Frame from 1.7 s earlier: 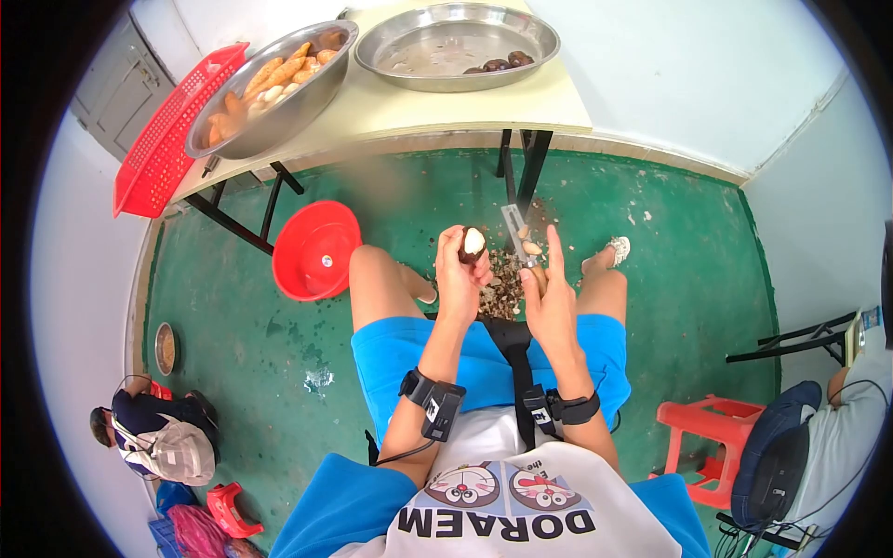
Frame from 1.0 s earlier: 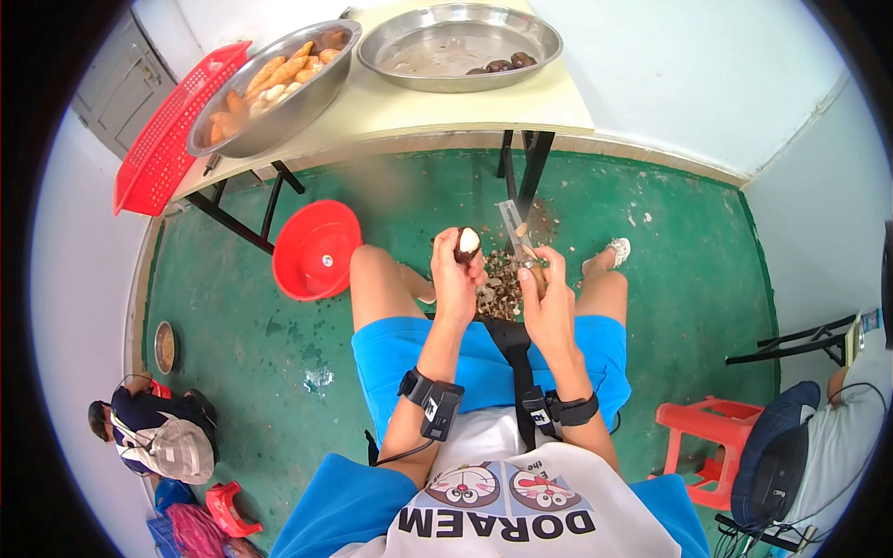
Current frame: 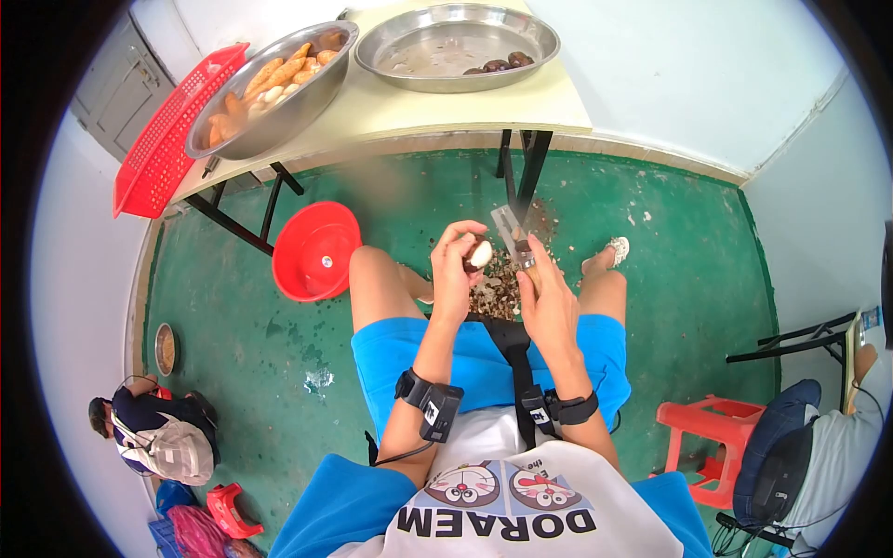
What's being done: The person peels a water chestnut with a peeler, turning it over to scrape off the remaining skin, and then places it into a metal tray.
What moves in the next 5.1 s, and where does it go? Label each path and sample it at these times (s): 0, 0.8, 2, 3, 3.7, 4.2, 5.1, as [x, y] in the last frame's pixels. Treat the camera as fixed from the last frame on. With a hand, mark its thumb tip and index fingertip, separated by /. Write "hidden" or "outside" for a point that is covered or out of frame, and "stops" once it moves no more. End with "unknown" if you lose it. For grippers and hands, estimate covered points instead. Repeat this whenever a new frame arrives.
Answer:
metal peeler with wooden handle: [518, 243] [526, 243] [492, 255] [524, 239] [483, 260] stops
left hand: [468, 238]/[481, 229] [465, 228]/[485, 232] [453, 229]/[463, 240] [454, 225]/[468, 232] [442, 231]/[469, 248] [441, 228]/[476, 239] [443, 229]/[455, 227]
right hand: [525, 276]/[539, 237] [529, 277]/[552, 237] [502, 284]/[510, 269] [529, 265]/[529, 268] [495, 286]/[504, 274] stops

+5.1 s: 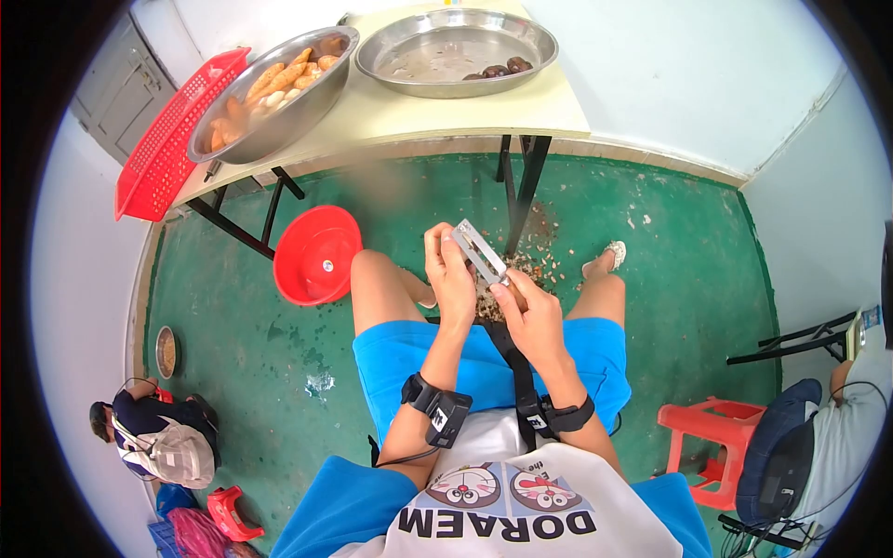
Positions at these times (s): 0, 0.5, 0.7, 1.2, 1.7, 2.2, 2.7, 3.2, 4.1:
partly peeled water chestnut: [467, 254] [496, 254] [518, 260] [551, 256] [532, 258] [538, 262] [523, 276] [481, 254] [476, 261]
metal peeler with wooden handle: [487, 259] [553, 240] [553, 239] [589, 240] [564, 237] [570, 241] [536, 248] [499, 252] [489, 258]
left hand: [443, 232]/[455, 231] [478, 231]/[492, 244] [514, 237]/[534, 261] [467, 361]/[466, 354] [479, 313]/[473, 327] [504, 281]/[502, 286] [519, 255]/[531, 269] [463, 239]/[494, 250] [456, 239]/[466, 239]
right hand: [495, 288]/[505, 273] [521, 269]/[535, 261] [512, 270]/[532, 263] [553, 254]/[567, 256] [534, 255]/[547, 258] [539, 260]/[552, 262] [508, 283]/[526, 271] [509, 278]/[510, 274] [499, 279]/[504, 273]

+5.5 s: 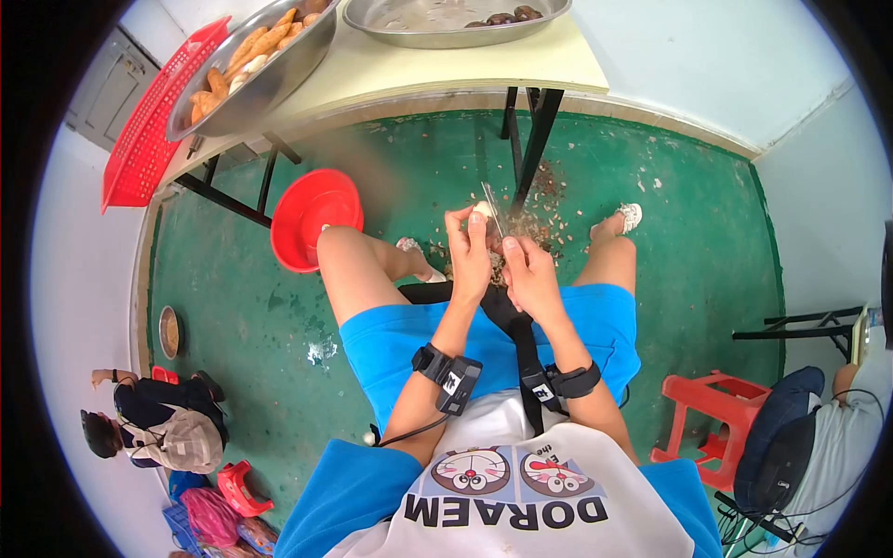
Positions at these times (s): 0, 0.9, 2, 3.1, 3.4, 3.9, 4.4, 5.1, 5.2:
partly peeled water chestnut: [483, 218] [471, 226] [492, 241] [469, 240] [470, 241] [472, 234] stops
metal peeler with wooden handle: [498, 222] [495, 231] [517, 221] [484, 242] [485, 241] [499, 220] [519, 216] [484, 244] [484, 243]
left hand: [471, 212]/[477, 211] [452, 205]/[482, 217] [470, 222]/[484, 238] [433, 204]/[470, 216] [443, 205]/[461, 212] [455, 215]/[461, 217] [449, 202]/[476, 218] [435, 202]/[471, 218] [433, 203]/[471, 218]
right hand: [507, 243]/[499, 256] [506, 256]/[512, 246] [523, 238]/[527, 246] [494, 267]/[504, 257] [496, 266]/[507, 254] [507, 246]/[512, 245] [524, 243]/[530, 249] [495, 271]/[506, 257] [495, 270]/[506, 257]

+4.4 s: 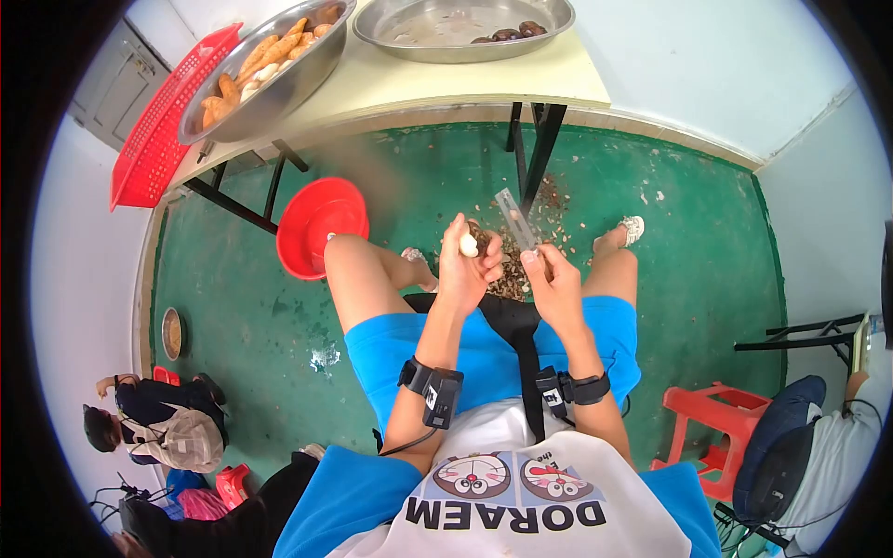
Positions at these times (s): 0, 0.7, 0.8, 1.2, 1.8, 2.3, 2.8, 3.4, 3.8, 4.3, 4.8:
metal peeler with wooden handle: [520, 227] [486, 254] [486, 254] [486, 253] [483, 255] [509, 229] [516, 223] [493, 247] [489, 248] [491, 240] [488, 238]
left hand: [453, 213]/[478, 229] [439, 213]/[473, 229] [437, 214]/[473, 229] [443, 217]/[482, 231] [439, 223]/[456, 224] [465, 235]/[470, 236] [465, 219]/[480, 229] [451, 218]/[476, 229] [446, 228]/[461, 231] [457, 226]/[460, 231] [455, 227]/[458, 230]
right hand: [525, 254]/[530, 260] [496, 281]/[507, 268] [496, 280]/[507, 267] [496, 279]/[506, 268] [495, 281]/[505, 268] [518, 254]/[524, 257] [524, 252]/[526, 252] [504, 272]/[514, 262] [503, 271]/[509, 263] [504, 264]/[506, 268] [502, 262]/[502, 274]

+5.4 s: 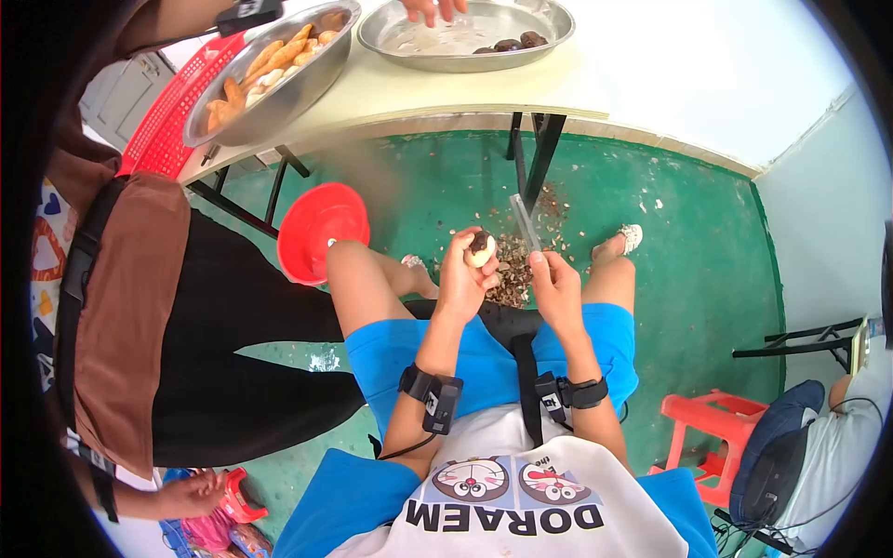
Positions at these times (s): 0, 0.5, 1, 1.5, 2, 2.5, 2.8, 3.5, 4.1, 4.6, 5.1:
partly peeled water chestnut: [480, 250] [469, 258] [465, 256] [488, 257] [475, 247] [459, 249] [470, 245] [460, 259] [459, 259] [465, 255] [471, 253]
metal peeler with wooden handle: [529, 232] [489, 257] [488, 258] [509, 237] [530, 233] [517, 237] [512, 239] [480, 264] [479, 262] [485, 256] [547, 230]
left hand: [466, 229]/[479, 234] [454, 225]/[467, 242] [449, 228]/[453, 243] [472, 239]/[472, 250] [457, 226]/[480, 233] [439, 229]/[471, 233] [450, 227]/[474, 227] [435, 220]/[462, 244] [434, 222]/[446, 241] [440, 226]/[450, 244] [448, 230]/[467, 243]
right hand: [534, 255]/[530, 266] [504, 282]/[513, 272] [502, 282]/[510, 270] [517, 262]/[523, 264] [538, 256]/[536, 268] [526, 261]/[528, 272] [522, 265]/[527, 270] [494, 288]/[503, 278] [492, 286]/[500, 275] [497, 279]/[500, 278] [550, 253]/[545, 268]

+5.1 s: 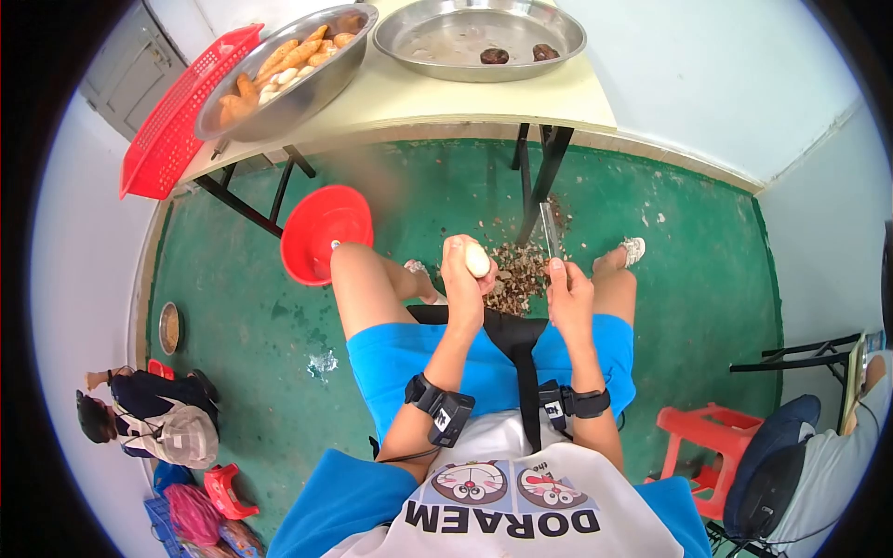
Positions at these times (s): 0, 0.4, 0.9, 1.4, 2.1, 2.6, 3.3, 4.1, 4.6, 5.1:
metal peeler with wooden handle: [551, 240] [536, 241] [539, 245] [547, 243] [507, 258] [489, 270] [486, 271] [481, 270] [483, 269] [487, 265]
left hand: [455, 236]/[473, 249] [467, 234]/[481, 244] [509, 263]/[501, 244] [504, 263]/[497, 247] [446, 232]/[488, 253] [439, 231]/[480, 253] [431, 236]/[462, 243] [430, 235]/[460, 248] [436, 236]/[452, 244] [447, 239]/[455, 254]
right hand: [553, 262]/[548, 277] [540, 266]/[546, 269] [542, 271]/[558, 267] [549, 266]/[562, 266] [518, 285]/[522, 285] [503, 294]/[513, 289] stops

